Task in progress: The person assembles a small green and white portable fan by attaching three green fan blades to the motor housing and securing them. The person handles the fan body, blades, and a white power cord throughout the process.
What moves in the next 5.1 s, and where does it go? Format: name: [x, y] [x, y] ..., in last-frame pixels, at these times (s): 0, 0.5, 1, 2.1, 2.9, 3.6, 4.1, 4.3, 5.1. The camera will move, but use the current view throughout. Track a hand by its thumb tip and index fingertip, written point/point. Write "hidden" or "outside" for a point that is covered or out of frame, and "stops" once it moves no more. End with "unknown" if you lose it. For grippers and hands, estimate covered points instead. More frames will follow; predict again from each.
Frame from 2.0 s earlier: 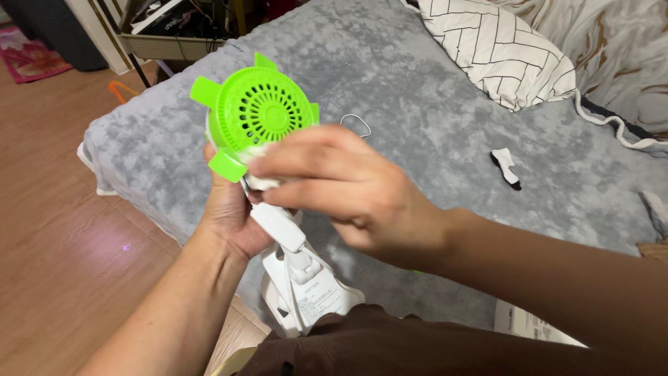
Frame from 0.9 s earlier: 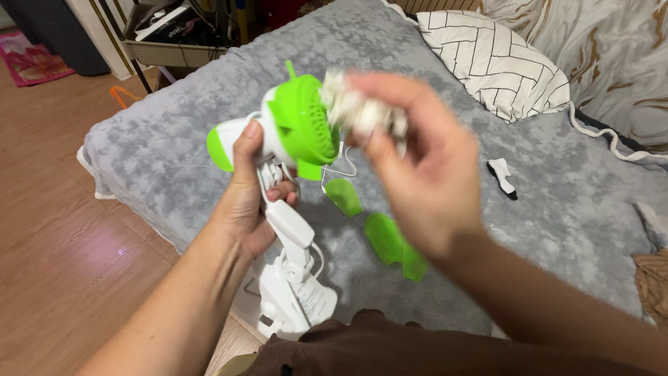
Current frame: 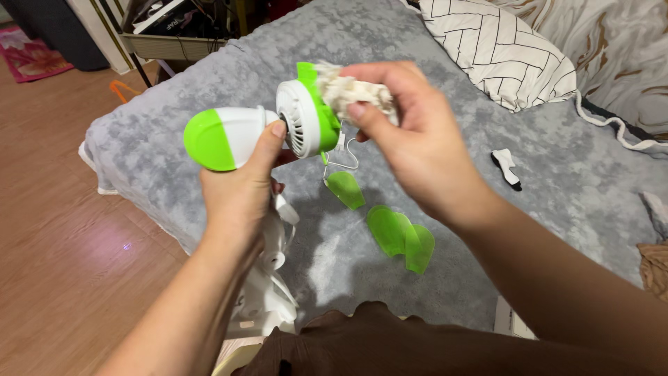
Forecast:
green and white clip fan: [254, 136] [252, 134] [251, 123] [223, 100] [251, 142] [258, 124] [264, 111] [263, 135] [267, 186]
crumpled white tissue: [353, 94] [361, 131] [326, 130] [300, 109] [341, 100] [338, 103] [353, 144] [349, 156] [304, 114]
left hand: [280, 125]/[270, 126] [274, 128]/[259, 138] [277, 111]/[273, 117] [238, 79]/[247, 87] [211, 69]/[260, 89] [212, 56]/[276, 73] [277, 104]/[282, 106] [302, 167]/[285, 148] [210, 113]/[264, 112]
right hand: [349, 106]/[339, 81] [356, 147]/[348, 124] [348, 153]/[326, 121] [304, 109]/[311, 111] [353, 101]/[343, 79] [351, 91]/[325, 92] [358, 108]/[336, 105] [354, 126]/[331, 121] [298, 135]/[280, 104]

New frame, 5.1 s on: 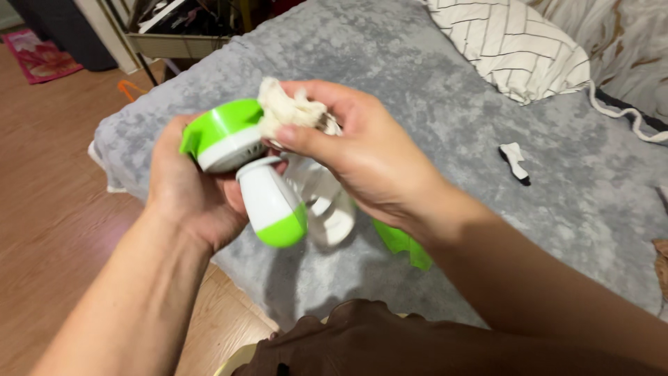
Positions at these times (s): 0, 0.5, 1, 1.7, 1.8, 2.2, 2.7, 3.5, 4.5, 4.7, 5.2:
green and white clip fan: [261, 183] [287, 194] [282, 196] [271, 205] [264, 202] [281, 201] [283, 210] [263, 224] [300, 187] [298, 155] [287, 150]
crumpled white tissue: [292, 110] [288, 117] [298, 102] [343, 52] [345, 68] [322, 111] [328, 123] [313, 128] [357, 117] [369, 96] [347, 97]
left hand: [203, 110]/[257, 109] [234, 138]/[288, 129] [231, 120]/[285, 126] [217, 114]/[274, 123] [201, 113]/[256, 117] [200, 115]/[265, 118] [223, 134]/[276, 131] [230, 135]/[285, 163] [318, 179]/[301, 133] [327, 171]/[298, 117] [323, 170]/[288, 120]
right hand: [286, 131]/[269, 100] [263, 134]/[286, 114] [287, 130]/[291, 110] [332, 69]/[338, 40] [332, 84]/[339, 57] [297, 121]/[320, 104] [299, 136]/[321, 111] [309, 148]/[301, 131] [359, 123]/[353, 106] [362, 102]/[362, 79] [317, 106]/[324, 85]

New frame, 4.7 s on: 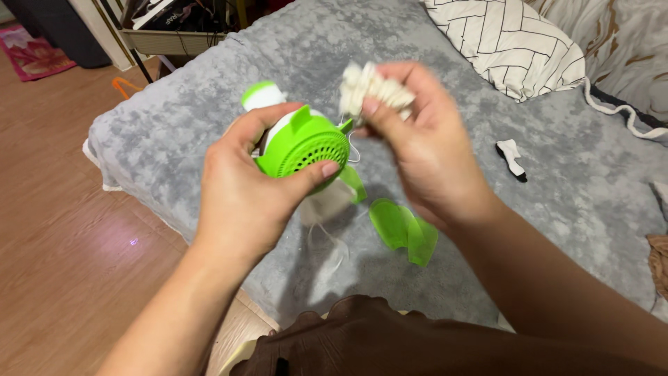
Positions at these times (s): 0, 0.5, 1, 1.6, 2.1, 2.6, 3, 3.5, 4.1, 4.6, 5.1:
green and white clip fan: [301, 151] [289, 146] [295, 149] [312, 168] [302, 178] [326, 174] [320, 198] [322, 180] [328, 183] [332, 204] [328, 183]
crumpled white tissue: [373, 92] [350, 93] [343, 96] [334, 109] [349, 169] [351, 138] [335, 118] [374, 106] [343, 119] [313, 137] [406, 124]
left hand: [330, 167]/[301, 113] [326, 166]/[291, 116] [331, 172]/[300, 116] [344, 193]/[311, 143] [322, 171]/[283, 135] [337, 212]/[291, 124] [371, 185]/[308, 131] [342, 134]/[303, 104] [328, 147]/[284, 113] [314, 151]/[289, 111] [338, 143]/[295, 111]
right hand: [366, 98]/[365, 74] [320, 102]/[327, 80] [322, 114]/[332, 89] [329, 130]/[319, 113] [362, 138]/[344, 147] [343, 140]/[337, 132] [341, 114]/[326, 110] [382, 112]/[385, 87] [331, 134]/[341, 118] [309, 165]/[311, 134] [431, 116]/[395, 106]

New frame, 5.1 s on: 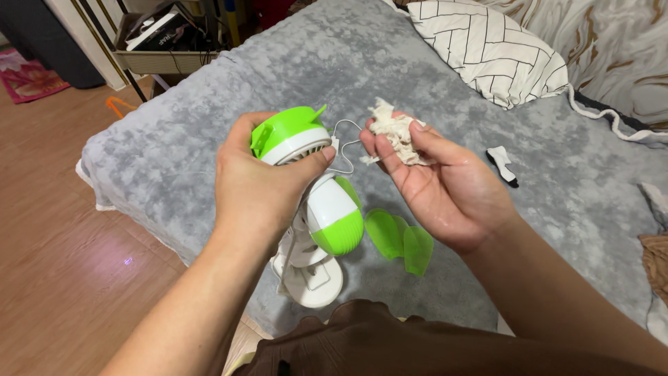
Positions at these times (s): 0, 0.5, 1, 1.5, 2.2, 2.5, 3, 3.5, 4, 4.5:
green and white clip fan: [322, 193] [333, 193] [333, 196] [336, 198] [340, 196] [339, 201] [341, 208] [338, 214] [337, 206] [314, 171]
crumpled white tissue: [395, 134] [349, 124] [352, 142] [354, 141] [357, 119] [353, 138] [365, 120] [373, 113] [355, 127] [342, 127]
left hand: [329, 154]/[287, 126] [328, 154]/[299, 117] [331, 163]/[298, 123] [328, 168]/[299, 145] [333, 171]/[296, 123] [327, 179]/[297, 133] [330, 192]/[309, 141] [335, 189]/[308, 148] [333, 185]/[287, 153] [291, 100]/[287, 138]
right hand: [417, 126]/[383, 117] [333, 135]/[326, 108] [325, 144]/[324, 129] [330, 144]/[328, 129] [339, 131]/[339, 116] [333, 149]/[342, 142] [351, 139]/[348, 117] [366, 125]/[353, 113] [354, 126]/[344, 111] [347, 116]/[331, 103]

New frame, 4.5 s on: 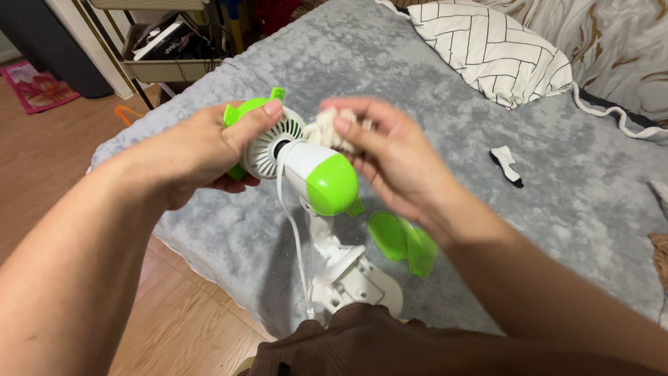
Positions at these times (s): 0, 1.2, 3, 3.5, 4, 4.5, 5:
green and white clip fan: [308, 172] [310, 174] [320, 134] [314, 126] [305, 130] [282, 136] [260, 126]
crumpled white tissue: [334, 129] [289, 111] hidden hidden hidden [341, 158] [330, 165]
left hand: [284, 104]/[281, 141] [262, 102]/[269, 157] [289, 69]/[341, 74] [271, 47]/[349, 114] [272, 78]/[330, 118] [256, 107]/[303, 134] [241, 86]/[285, 120]
right hand: [339, 118]/[324, 106] [279, 122]/[289, 102] unknown

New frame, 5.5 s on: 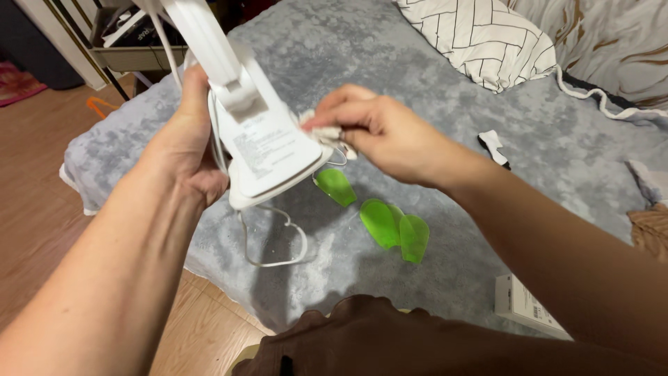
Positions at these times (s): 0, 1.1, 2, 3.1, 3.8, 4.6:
green and white clip fan: [240, 96] [243, 78] [229, 71] [185, 76] [215, 110] [192, 182]
crumpled white tissue: [328, 135] [282, 182] [322, 143] [349, 106] [204, 21] [432, 227]
left hand: [202, 52]/[259, 91] [232, 92]/[267, 106] [203, 60]/[248, 97] [186, 53]/[269, 68] [239, 105]/[284, 87] [219, 213]/[220, 237]
right hand: [345, 135]/[311, 124] [316, 193]/[281, 183] [358, 148]/[327, 127] [370, 117]/[358, 81] [256, 48]/[225, 9] [437, 196]/[427, 211]

